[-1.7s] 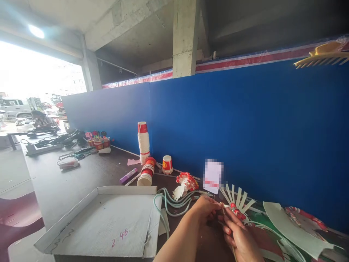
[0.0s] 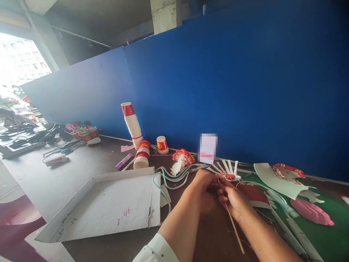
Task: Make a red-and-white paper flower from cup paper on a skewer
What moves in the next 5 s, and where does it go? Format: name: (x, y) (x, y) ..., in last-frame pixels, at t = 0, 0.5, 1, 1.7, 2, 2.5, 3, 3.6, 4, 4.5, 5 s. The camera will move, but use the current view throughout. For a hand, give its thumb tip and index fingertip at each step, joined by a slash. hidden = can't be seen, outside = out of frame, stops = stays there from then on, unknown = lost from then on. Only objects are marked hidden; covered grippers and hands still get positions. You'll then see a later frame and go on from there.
red-and-white fringed paper flower: (228, 173) (224, 173) (227, 173) (225, 168) (219, 167) (224, 170) (225, 170) (225, 172) (225, 170) stops

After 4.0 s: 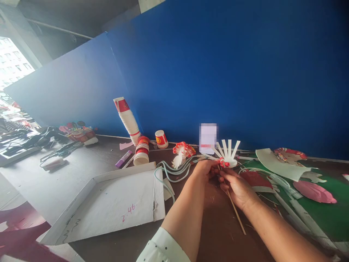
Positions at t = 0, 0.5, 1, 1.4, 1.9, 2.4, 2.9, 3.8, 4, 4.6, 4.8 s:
red-and-white fringed paper flower: (227, 159) (226, 160) (225, 160) (226, 157) (227, 154) (228, 159) (233, 161) (238, 161) (237, 162) (241, 155) (240, 153)
wooden skewer: (232, 200) (232, 201) (234, 202) (242, 200) (250, 197) (230, 200) (233, 196) (236, 198) (235, 199) (238, 197) (239, 196)
left hand: (219, 161)/(219, 163) (219, 162)/(220, 162) (220, 162)/(217, 163) (215, 153)/(216, 161) (213, 161)/(213, 161) (213, 163)/(213, 162) (217, 163)/(217, 162) stops
right hand: (218, 172)/(219, 167) (217, 172)/(218, 167) (217, 172)/(219, 167) (223, 173)/(223, 166) (230, 171)/(229, 164) (224, 177)/(224, 172) (220, 169)/(220, 166) (220, 173)/(218, 165) (220, 173)/(217, 165) (222, 170)/(218, 162) (222, 170)/(218, 162)

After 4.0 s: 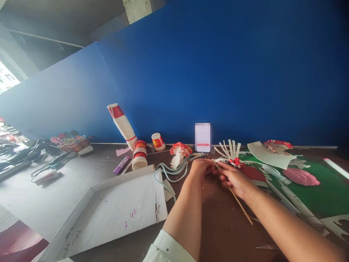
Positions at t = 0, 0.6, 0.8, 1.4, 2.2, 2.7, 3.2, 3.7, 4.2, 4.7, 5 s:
red-and-white fringed paper flower: (231, 157) (234, 149) (233, 148) (221, 154) (232, 156) (232, 156) (230, 157) (231, 157) (231, 156) (231, 155) (234, 153)

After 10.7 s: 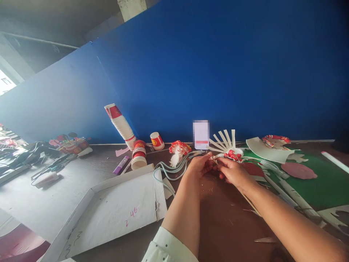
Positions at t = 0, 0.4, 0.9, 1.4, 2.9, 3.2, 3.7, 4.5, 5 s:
left hand: (212, 153)/(213, 157) (213, 157)/(213, 158) (215, 157)/(214, 159) (215, 159)/(214, 162) (213, 160)/(212, 164) (212, 161)/(211, 162) stops

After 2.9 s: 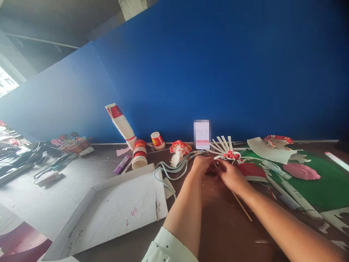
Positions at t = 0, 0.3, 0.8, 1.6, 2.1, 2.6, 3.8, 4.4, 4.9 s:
red-and-white fringed paper flower: (228, 152) (228, 152) (227, 151) (227, 151) (227, 150) (226, 147) (217, 150) (219, 149) (216, 151)
left hand: (214, 160)/(213, 164) (213, 161)/(212, 162) (212, 159)/(211, 159) (214, 158)/(211, 159) (214, 158)/(212, 160) (214, 158)/(212, 160) (214, 158)/(214, 159) (216, 156)/(212, 158) (215, 153)/(215, 159)

